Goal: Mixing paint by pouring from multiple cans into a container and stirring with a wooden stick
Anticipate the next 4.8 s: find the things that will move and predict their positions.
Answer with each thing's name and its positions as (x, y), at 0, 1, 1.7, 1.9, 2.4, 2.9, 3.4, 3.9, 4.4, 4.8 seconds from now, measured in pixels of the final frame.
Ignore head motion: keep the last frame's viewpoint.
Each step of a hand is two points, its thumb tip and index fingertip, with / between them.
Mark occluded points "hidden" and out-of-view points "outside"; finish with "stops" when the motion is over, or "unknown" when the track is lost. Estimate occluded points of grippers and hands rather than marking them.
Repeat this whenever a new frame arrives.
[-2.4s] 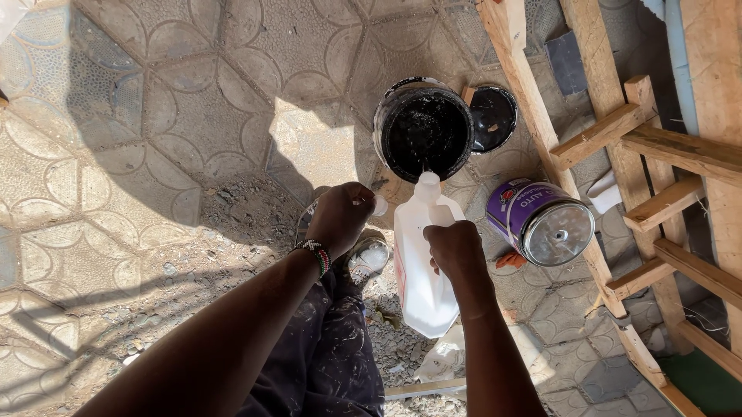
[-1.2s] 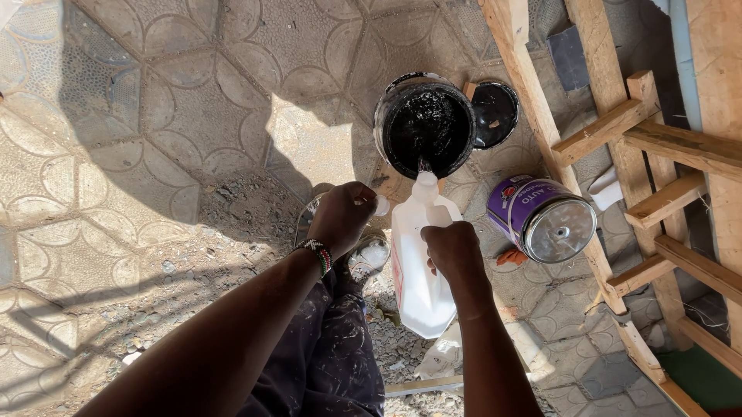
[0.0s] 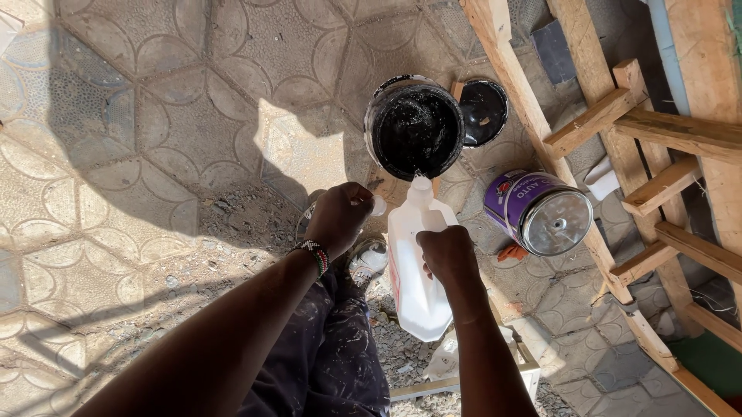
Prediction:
white plastic jug: (420, 258) (460, 258) (498, 272) (496, 269) (474, 254) stops
small white jug cap: (377, 205) hidden hidden hidden (524, 292) (524, 292) hidden hidden hidden hidden
wooden stirring stick: (457, 90) (457, 90) (457, 90) (457, 90) (457, 90) (452, 148) (555, 236) (517, 190) (463, 149) (462, 157)
left hand: (372, 202)/(373, 199) (468, 260)/(476, 255) (523, 292)/(531, 289) (523, 286)/(527, 286) (438, 257)/(435, 252) (384, 230)/(395, 223) (385, 274)/(383, 269) (361, 153)/(370, 160) (380, 122)/(379, 115) (383, 122)/(379, 125)
right hand: (423, 242)/(426, 250) (460, 304)/(465, 302) (532, 305)/(501, 312) (523, 293)/(501, 307) (494, 287)/(500, 283) (432, 210)/(432, 213) (527, 232)/(517, 232) (479, 185)/(477, 176) (423, 147)/(420, 133) (418, 164)/(411, 159)

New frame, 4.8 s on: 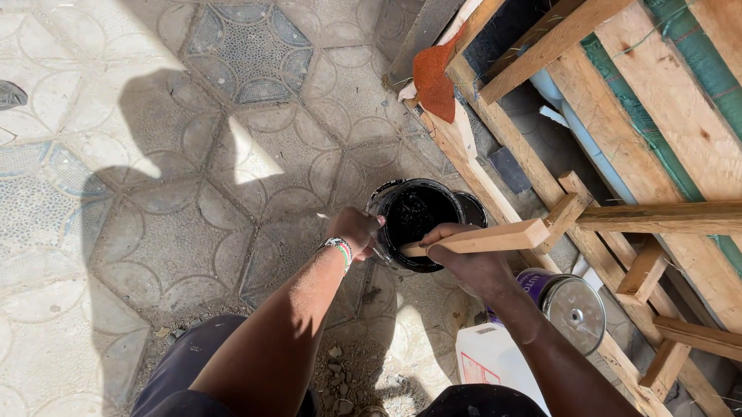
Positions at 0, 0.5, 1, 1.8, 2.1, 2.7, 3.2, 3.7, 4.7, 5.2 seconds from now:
wooden stirring stick: (473, 241) (488, 238) (486, 234) (471, 239) (485, 242) (474, 258) (477, 234) (488, 233) (474, 224) (473, 230)
right hand: (435, 246)/(426, 242) (450, 241)/(445, 237) (449, 232)/(445, 224) (429, 241)/(425, 233) (451, 248)/(443, 242) (436, 249)/(434, 241) (440, 228)/(436, 224) (451, 233)/(449, 228) (441, 237)/(439, 232) (433, 243)/(431, 238)

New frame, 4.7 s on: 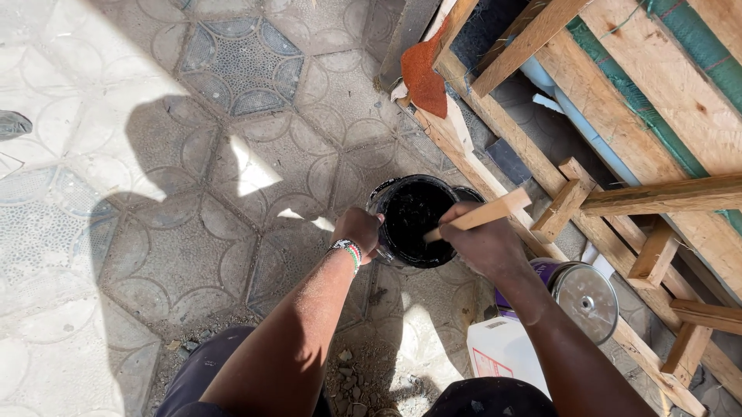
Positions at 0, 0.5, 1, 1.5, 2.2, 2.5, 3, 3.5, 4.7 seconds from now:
wooden stirring stick: (475, 218) (475, 223) (491, 231) (481, 224) (485, 210) (468, 196) (469, 230) (478, 213) (488, 228)
right hand: (442, 232)/(440, 228) (434, 239)/(432, 233) (448, 228)/(444, 224) (442, 238)/(443, 232) (443, 216)/(445, 212) (429, 215)/(427, 215) (414, 226)/(408, 219) (426, 215)/(420, 210) (426, 225)/(421, 218)

